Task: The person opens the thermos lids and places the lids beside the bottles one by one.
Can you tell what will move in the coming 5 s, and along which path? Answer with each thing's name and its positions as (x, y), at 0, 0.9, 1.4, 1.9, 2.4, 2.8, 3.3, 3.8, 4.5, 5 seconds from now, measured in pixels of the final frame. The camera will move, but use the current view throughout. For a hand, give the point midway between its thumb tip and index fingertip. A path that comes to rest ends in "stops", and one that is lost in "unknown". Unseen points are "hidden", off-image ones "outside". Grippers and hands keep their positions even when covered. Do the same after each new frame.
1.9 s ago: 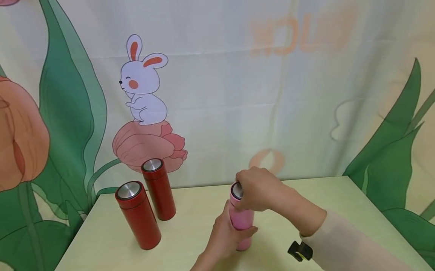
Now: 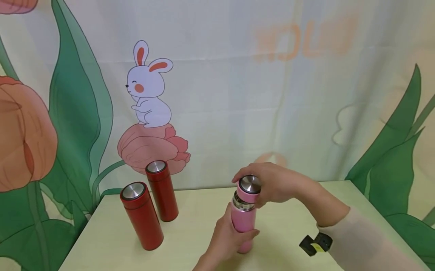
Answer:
pink thermos bottle: (243, 224) (244, 221) (243, 221) (243, 221) (244, 221) (244, 219) (243, 205) (244, 197) (245, 187) (245, 183)
pink thermos lid: (249, 188) (271, 190) (277, 198) (280, 210) (281, 216) (281, 220) (277, 219) (278, 213) (273, 204) (271, 197)
left hand: (242, 206) (241, 210) (238, 217) (239, 220) (240, 221) (240, 217) (241, 205) (241, 197) (241, 188) (241, 184)
right hand: (239, 187) (255, 188) (260, 195) (266, 205) (265, 209) (265, 212) (263, 210) (264, 204) (261, 195) (258, 189)

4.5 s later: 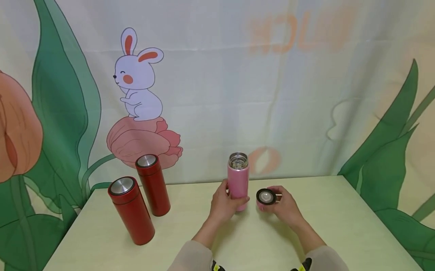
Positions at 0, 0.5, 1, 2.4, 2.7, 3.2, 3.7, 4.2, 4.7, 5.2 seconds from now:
pink thermos bottle: (238, 183) (238, 178) (238, 174) (240, 169) stops
pink thermos lid: (266, 199) (263, 192) (261, 189) (259, 185) stops
left hand: (234, 183) (234, 179) (234, 175) (234, 170) (228, 172) (218, 184) (206, 201) (189, 212) (167, 223) (138, 222)
right hand: (254, 190) (251, 184) (250, 181) (250, 178) (252, 182) (250, 186) (232, 198) (211, 208) (184, 219) (164, 222)

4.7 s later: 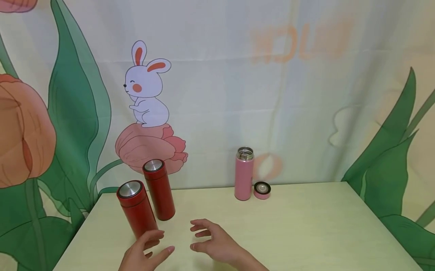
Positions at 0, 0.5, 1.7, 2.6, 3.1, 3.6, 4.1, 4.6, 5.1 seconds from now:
red thermos bottle: (140, 218) (140, 218) (141, 221) (162, 221) (183, 221) (197, 221) (212, 222) (225, 226) (230, 229)
red thermos lid: (131, 193) (131, 193) (131, 193) (154, 191) (178, 191) (195, 191) (211, 192) (224, 196) (230, 200)
left hand: (172, 226) (144, 225) (150, 209) (168, 208) (186, 208) (200, 209) (211, 210) (223, 213) (227, 217)
right hand: (189, 222) (169, 225) (158, 224) (172, 217) (186, 215) (199, 214) (210, 216) (221, 219) (223, 220)

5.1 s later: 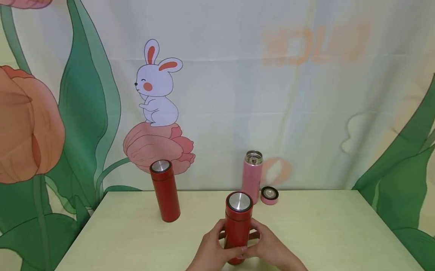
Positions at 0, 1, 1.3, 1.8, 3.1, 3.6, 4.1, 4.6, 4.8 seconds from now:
right hand: (230, 224) (239, 206) (229, 200) stops

